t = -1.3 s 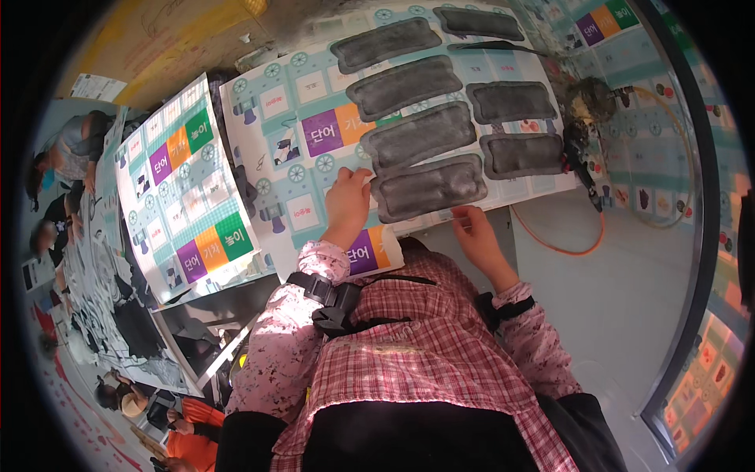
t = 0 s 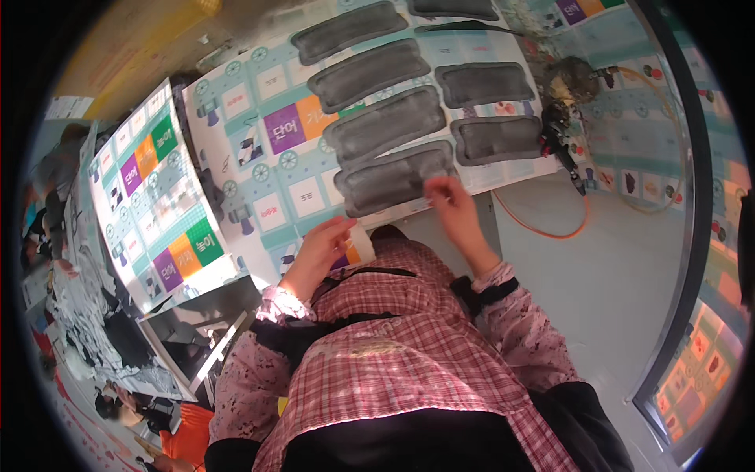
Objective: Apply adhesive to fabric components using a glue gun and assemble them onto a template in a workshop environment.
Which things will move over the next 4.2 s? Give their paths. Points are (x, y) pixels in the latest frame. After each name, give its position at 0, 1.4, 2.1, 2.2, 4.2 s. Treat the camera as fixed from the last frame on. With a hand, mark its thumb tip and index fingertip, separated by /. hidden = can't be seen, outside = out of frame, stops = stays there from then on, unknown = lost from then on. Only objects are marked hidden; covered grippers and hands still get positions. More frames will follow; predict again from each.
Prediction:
gray fabric pad: (498, 139) (523, 136) (378, 88) (358, 86) (110, 161)
left hand: (354, 219)/(355, 217) (490, 144)/(484, 144) (330, 133)/(343, 109) (292, 144)/(309, 112) (107, 198)/(104, 186)
right hand: (433, 196)/(432, 186) (531, 167)/(546, 155) (486, 105)/(436, 118) (462, 91)/(404, 106) (152, 132)/(155, 132)

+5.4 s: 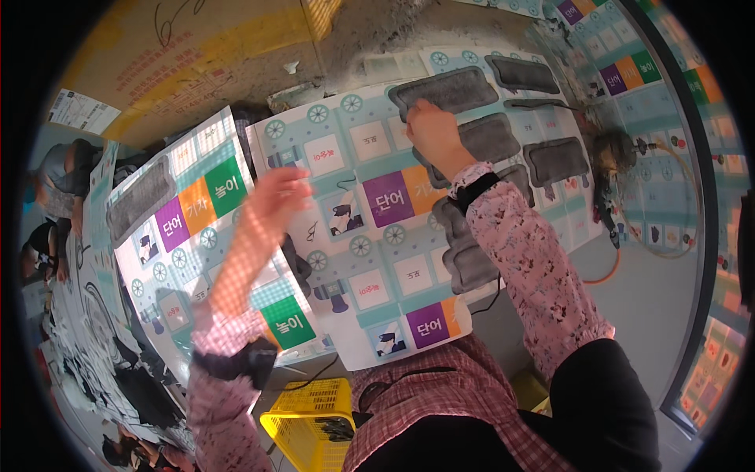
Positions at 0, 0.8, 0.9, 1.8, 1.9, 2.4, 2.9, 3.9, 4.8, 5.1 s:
gray fabric pad: (444, 93) (466, 91) (456, 93) (161, 243) (159, 244) (161, 243) (153, 236) (154, 252) stops
gray fabric pad: (484, 142) (484, 142) (484, 142) (484, 142) (484, 142) (484, 142) (462, 145) (531, 86) (172, 307) (171, 308)
left hand: (301, 180)/(305, 173) (451, 108)/(445, 109) (407, 125)/(400, 122) (137, 275)/(141, 263) (129, 279)/(136, 267) (181, 273)/(174, 248) (156, 252)/(144, 245) (221, 280)/(246, 252) (146, 310)/(147, 305) (141, 303)/(140, 298)
right hand: (420, 127)/(420, 122) (524, 92)/(487, 83) (519, 85)/(483, 77) (222, 252)/(209, 233) (220, 249)/(209, 234) (213, 226)/(219, 221) (442, 191)/(442, 189) (519, 78)/(522, 73) (203, 364)/(187, 348) (299, 331)/(287, 316)

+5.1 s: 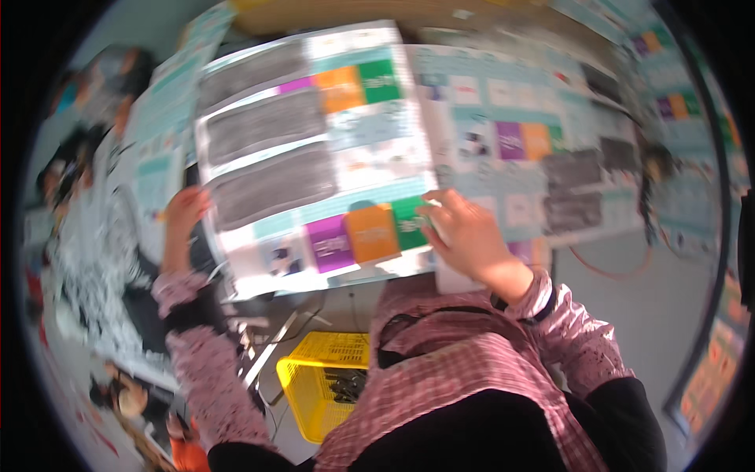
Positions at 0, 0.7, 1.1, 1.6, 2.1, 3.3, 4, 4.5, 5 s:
gray fabric pad: (573, 170) (569, 169) (569, 166) (579, 169) (580, 168) (354, 244) (289, 244) stops
left hand: (203, 191)/(201, 187) (368, 151)/(368, 140) (541, 181)/(532, 183) (561, 175)/(555, 183) (575, 188)/(567, 190) (277, 266)/(264, 251) (240, 259)/(236, 257) (189, 285)/(194, 268) (410, 316)/(417, 294)
right hand: (436, 228)/(430, 210) (544, 196)/(551, 194) (552, 189)/(557, 187) (606, 204)/(598, 197) (594, 181)/(588, 180) (432, 230)/(415, 213) (360, 245)/(355, 255) (366, 249)/(361, 254) (443, 268)/(436, 260)

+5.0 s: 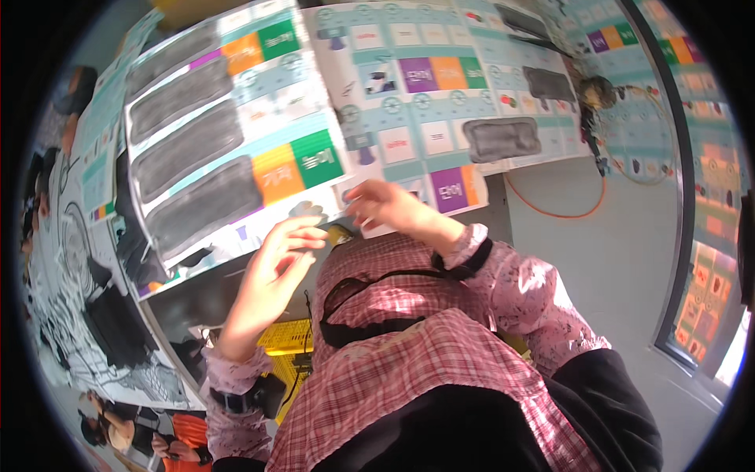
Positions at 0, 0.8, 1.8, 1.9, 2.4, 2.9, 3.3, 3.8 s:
gray fabric pad: (501, 138) (506, 140) (508, 140) (531, 145) (454, 63) (260, 49) (261, 21) (268, 32)
left hand: (315, 250)/(320, 225) (452, 128)/(456, 116) (493, 141)/(490, 142) (511, 146)/(506, 151) (358, 43)/(364, 41) (216, 69)/(213, 66) (211, 54)/(192, 46) (227, 70)/(195, 54)
right hand: (360, 207)/(355, 203) (539, 141)/(538, 122) (515, 140)/(504, 130) (537, 140)/(529, 135) (533, 28)/(485, 42) outside/(326, 9) outside outside/(329, 8)

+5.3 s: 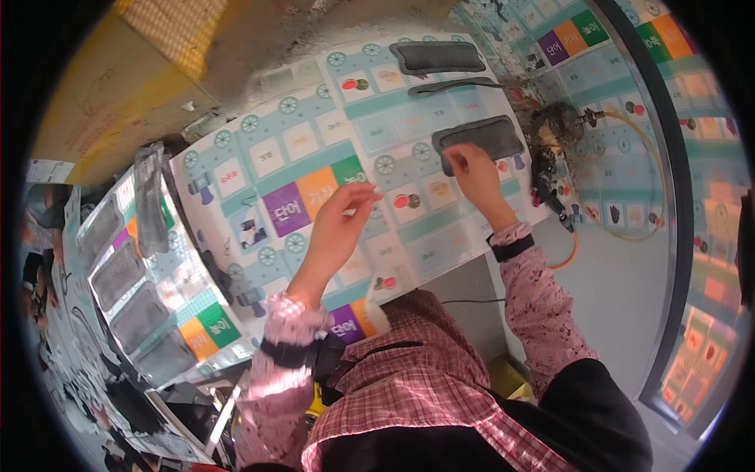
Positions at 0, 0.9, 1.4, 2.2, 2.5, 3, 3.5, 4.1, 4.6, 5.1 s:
gray fabric pad: (478, 142) (473, 146) (454, 178) (202, 300) (203, 295) (199, 299) stops
gray fabric pad: (454, 85) (454, 85) (454, 85) (454, 85) (454, 85) (454, 88) (372, 81) (109, 152) (116, 343) (56, 317)
left hand: (368, 205)/(370, 188) (419, 136)/(414, 131) (401, 207)/(398, 206) (208, 353)/(201, 349) (192, 352)/(193, 351) (194, 361)/(195, 357) (225, 385)/(227, 377) (225, 366)/(244, 357) (129, 364)/(121, 331) (61, 328)/(58, 323)
right hand: (450, 161)/(444, 153) (480, 194)/(477, 175) (540, 165)/(498, 146) (329, 159)/(332, 152) (445, 90)/(445, 97) (455, 99)/(454, 100) (482, 80)/(482, 75) (161, 120)/(144, 138) (145, 384)/(133, 355) (314, 305)/(297, 261)

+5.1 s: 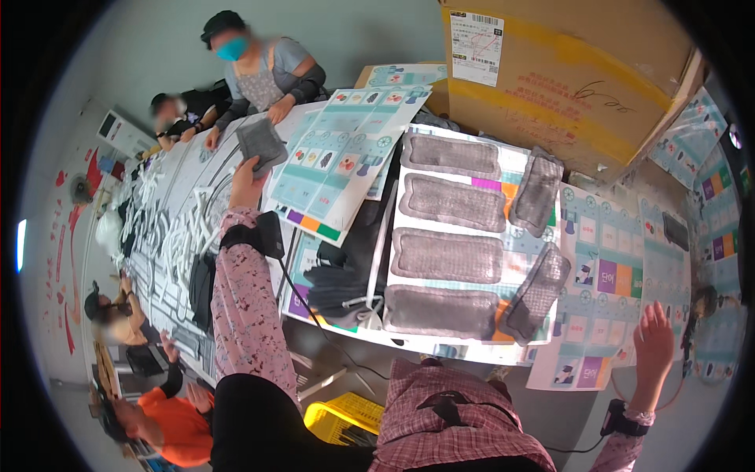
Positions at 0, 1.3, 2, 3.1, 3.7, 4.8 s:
gray fabric pad: (675, 231) (675, 231) (675, 231) (674, 230) (717, 214) (654, 322)
left hand: (257, 160)/(256, 152) (250, 145)/(250, 135) (260, 245)/(263, 239) (289, 300)/(288, 291) (305, 363)/(312, 349) (487, 333)/(486, 317)
right hand: (666, 320)/(655, 301) (661, 343)/(652, 325) (666, 249)/(666, 251) (658, 239)/(660, 233) (724, 226)/(726, 219) (695, 330)/(693, 327)

